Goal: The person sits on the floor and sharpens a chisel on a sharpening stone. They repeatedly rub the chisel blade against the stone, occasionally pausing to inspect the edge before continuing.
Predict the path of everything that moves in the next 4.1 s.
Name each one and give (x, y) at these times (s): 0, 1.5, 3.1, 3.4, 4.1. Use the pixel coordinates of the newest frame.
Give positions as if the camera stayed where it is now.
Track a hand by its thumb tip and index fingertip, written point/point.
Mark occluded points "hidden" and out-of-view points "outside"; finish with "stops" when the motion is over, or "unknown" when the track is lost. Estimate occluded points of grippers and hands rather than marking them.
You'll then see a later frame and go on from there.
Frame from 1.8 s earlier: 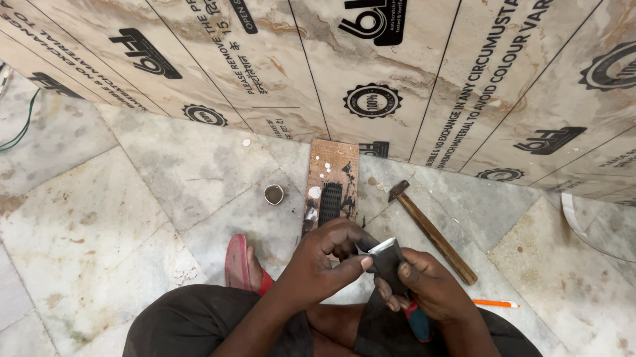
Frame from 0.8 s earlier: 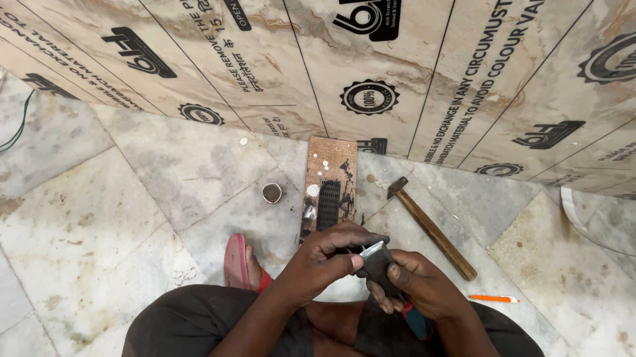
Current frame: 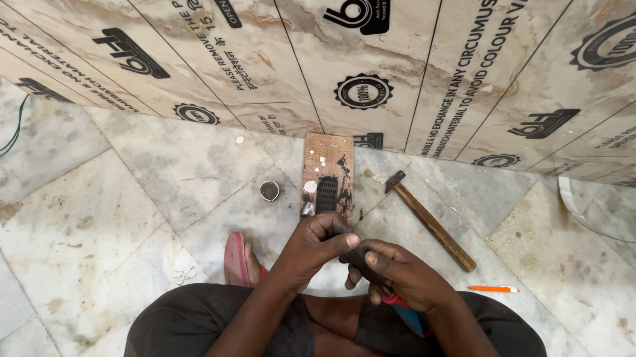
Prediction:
chisel with blue and pink handle: (388, 294) (390, 242) (359, 224) (353, 248) (388, 253)
left hand: (351, 238)/(347, 245) (325, 258)/(324, 247) unknown
right hand: (371, 251)/(350, 258) (347, 229)/(340, 220) (337, 243)/(341, 238) (345, 244)/(348, 239) (342, 238)/(341, 222)

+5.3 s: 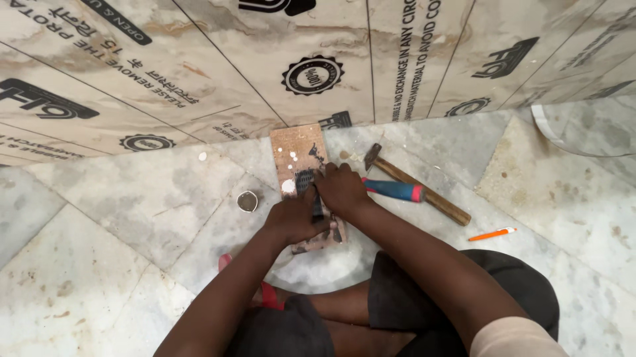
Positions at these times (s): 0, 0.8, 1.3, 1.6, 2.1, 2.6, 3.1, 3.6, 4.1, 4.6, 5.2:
chisel with blue and pink handle: (372, 185) (383, 229) (380, 228) (369, 185) (375, 200) (375, 210) (396, 233) (393, 225) (393, 226) (410, 235) (354, 162)
black sharpening stone with yellow back: (308, 188) (308, 188) (308, 188) (308, 188) (308, 188) (308, 188) (308, 208) (305, 198) (305, 200) (290, 211) (313, 217)
left hand: (331, 231)/(311, 189) (334, 271)/(318, 223) (333, 268)/(317, 227) (332, 229)/(311, 195) (333, 242)/(315, 206) (334, 259)/(315, 215) (317, 263)/(313, 214) (310, 237)/(304, 197) (323, 234)/(300, 197) (295, 240)/(265, 215) (280, 248)/(293, 222)
right hand: (325, 189)/(323, 178) (335, 228)/(324, 210) (332, 226)/(323, 208) (324, 190)/(321, 178) (330, 204)/(321, 185) (330, 212)/(319, 195) (340, 222)/(329, 204) (334, 206)/(328, 184) (333, 202)/(330, 180) (333, 193)/(332, 170) (346, 171)/(348, 145)

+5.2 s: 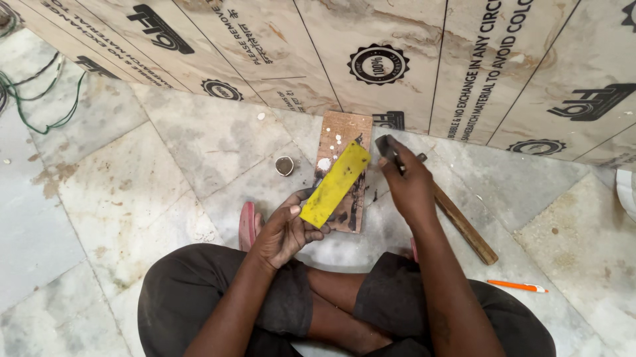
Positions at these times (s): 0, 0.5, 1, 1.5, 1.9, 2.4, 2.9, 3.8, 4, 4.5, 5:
chisel with blue and pink handle: (392, 156) (389, 159) (399, 157) (397, 230) (415, 229) (400, 212) (390, 216) (415, 225) (409, 224) (403, 223) (400, 224)
black sharpening stone with yellow back: (335, 184) (343, 192) (345, 196) (333, 173) (329, 198) (340, 186) (339, 180) stops
left hand: (298, 205)/(318, 192) (307, 219)/(328, 198) (313, 224)/(331, 198) (305, 204)/(313, 184) (327, 220)/(305, 201) (343, 218)/(327, 197) (345, 213)/(330, 191) (324, 202)/(320, 196) (319, 212)/(320, 205) (328, 221)/(330, 179) (329, 233)/(336, 184)
right hand: (381, 161)/(391, 139) (349, 175)/(397, 128) (360, 162)/(414, 128) (316, 228)/(351, 151) (385, 163)/(413, 143) (377, 171)/(397, 152) (368, 177)/(384, 157) (354, 199)/(360, 178) (352, 206)/(354, 183) (348, 206)/(350, 190) (356, 209)/(349, 192)

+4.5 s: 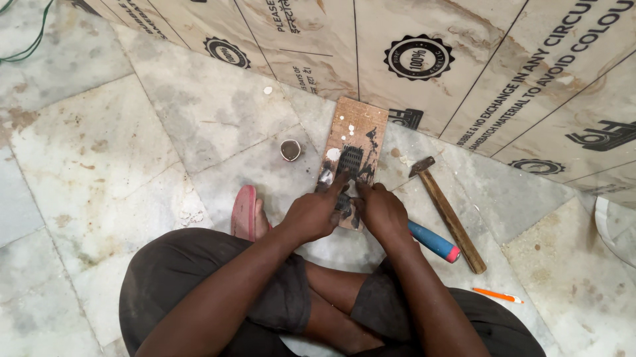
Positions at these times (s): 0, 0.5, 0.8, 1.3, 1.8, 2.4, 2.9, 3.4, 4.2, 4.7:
chisel with blue and pink handle: (412, 228) (407, 228) (408, 196) (404, 203) (404, 200) (406, 199) (396, 232) (406, 202) (408, 227) (410, 230)
left hand: (335, 217)/(343, 173) (333, 229)/(345, 179) (336, 204)/(351, 157) (332, 213)/(345, 169) (332, 212)/(350, 166) (334, 204)/(353, 160) (331, 247)/(342, 192) (340, 215)/(349, 169) (335, 235)/(348, 191) (333, 244)/(347, 194)
right hand: (356, 203)/(359, 187) (363, 206)/(356, 188) (364, 178)/(361, 165) (358, 190)/(359, 183) (361, 184)/(361, 173) (363, 182)/(364, 173) (354, 217)/(349, 197) (364, 188)/(360, 174) (365, 205)/(361, 183) (365, 214)/(357, 189)

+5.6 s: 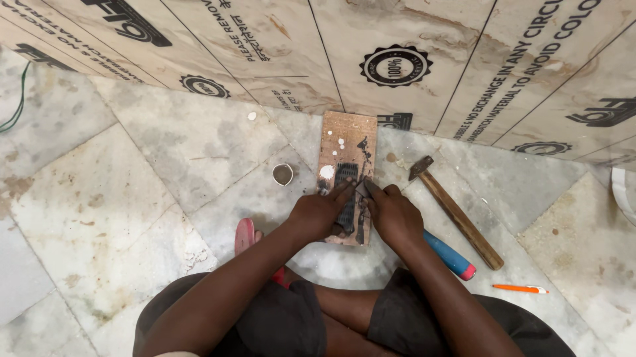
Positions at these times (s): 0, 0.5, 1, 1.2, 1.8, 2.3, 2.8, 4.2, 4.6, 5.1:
chisel with blue and pink handle: (426, 237) (419, 236) (414, 210) (415, 214) (409, 208) (406, 195) (406, 218) (413, 212) (416, 202) (416, 215)
left hand: (339, 236)/(352, 184) (342, 252)/(352, 213) (343, 233)/(349, 188) (346, 238)/(351, 195) (343, 230)/(345, 185) (341, 226)/(345, 179) (340, 244)/(342, 197) (347, 238)/(351, 196) (349, 230)/(354, 184) (348, 242)/(355, 193)
right hand: (368, 203)/(368, 182) (362, 219)/(358, 201) (366, 205)/(356, 181) (365, 204)/(356, 184) (359, 189)/(357, 182) (356, 184)/(354, 174) (357, 204)/(350, 189) (367, 207)/(359, 183) (366, 191)/(363, 175) (368, 203)/(364, 183)

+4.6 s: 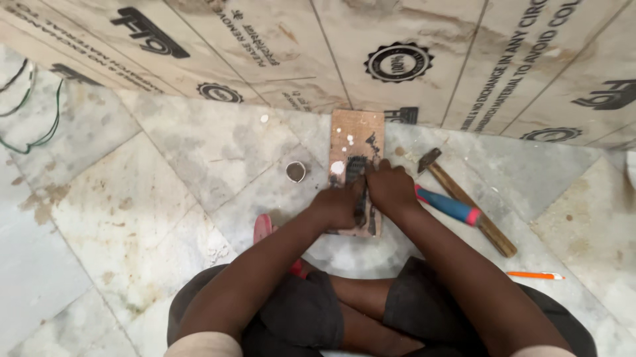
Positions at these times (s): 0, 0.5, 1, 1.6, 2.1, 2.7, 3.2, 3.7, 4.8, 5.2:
chisel with blue and pink handle: (423, 194) (424, 207) (422, 224) (415, 211) (414, 229) (414, 210) (413, 232) (422, 240) (429, 236) (425, 211)
left hand: (358, 224)/(361, 179) (357, 235)/(363, 187) (351, 250)/(358, 202) (348, 241)/(351, 198) (344, 255)/(349, 213) (346, 240)/(349, 197) (345, 257)/(349, 216) (349, 263)/(355, 222) (361, 252)/(364, 216) (362, 232)/(363, 200)
right hand: (374, 185)/(370, 170) (376, 197)/(372, 178) (374, 210)/(368, 192) (371, 206)/(361, 186) (365, 214)/(358, 196) (365, 199)/(357, 183) (366, 216)/(359, 198) (373, 221)/(362, 202) (381, 216)/(372, 196) (378, 200)/(373, 183)

